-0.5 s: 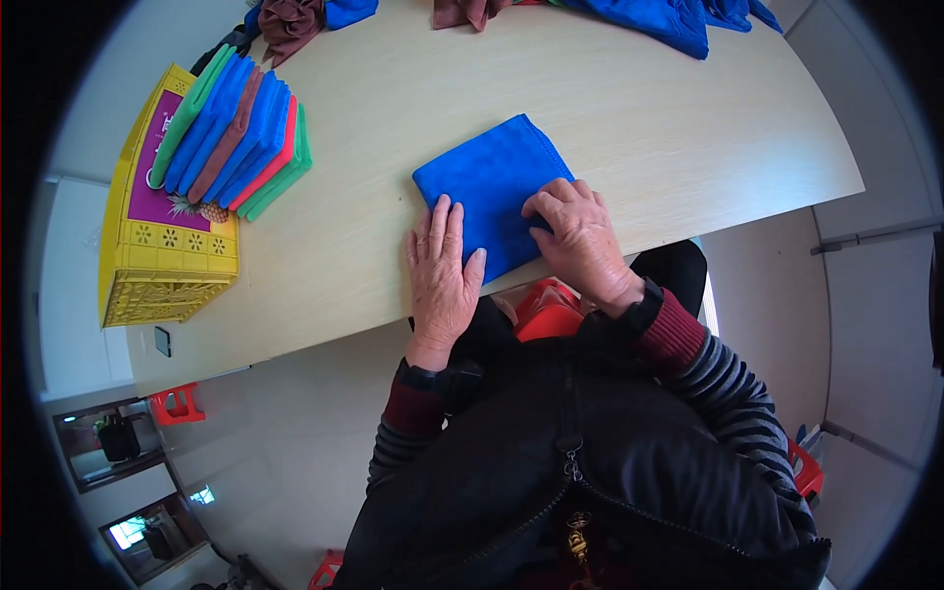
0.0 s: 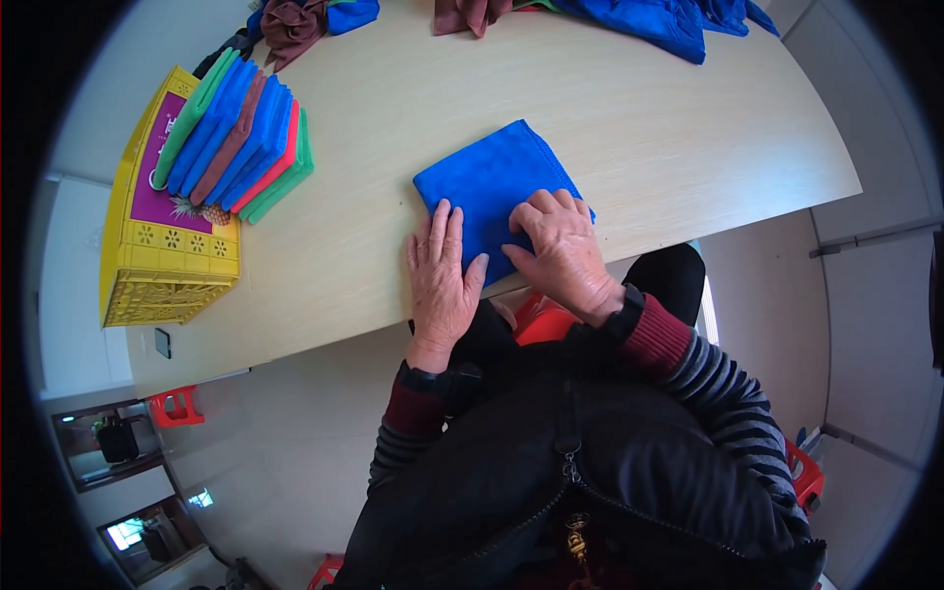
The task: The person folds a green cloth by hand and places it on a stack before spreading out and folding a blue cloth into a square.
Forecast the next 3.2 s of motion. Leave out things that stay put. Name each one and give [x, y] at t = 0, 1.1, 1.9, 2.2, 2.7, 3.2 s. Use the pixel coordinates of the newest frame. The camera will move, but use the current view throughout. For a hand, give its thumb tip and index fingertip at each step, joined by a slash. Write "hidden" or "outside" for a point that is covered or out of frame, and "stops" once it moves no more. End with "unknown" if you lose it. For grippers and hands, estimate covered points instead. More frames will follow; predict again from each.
right hand: [519, 246]/[519, 229] [574, 226]/[552, 223] [537, 276]/[519, 250] [533, 276]/[517, 253] [542, 287]/[522, 256] [551, 279]/[526, 248]

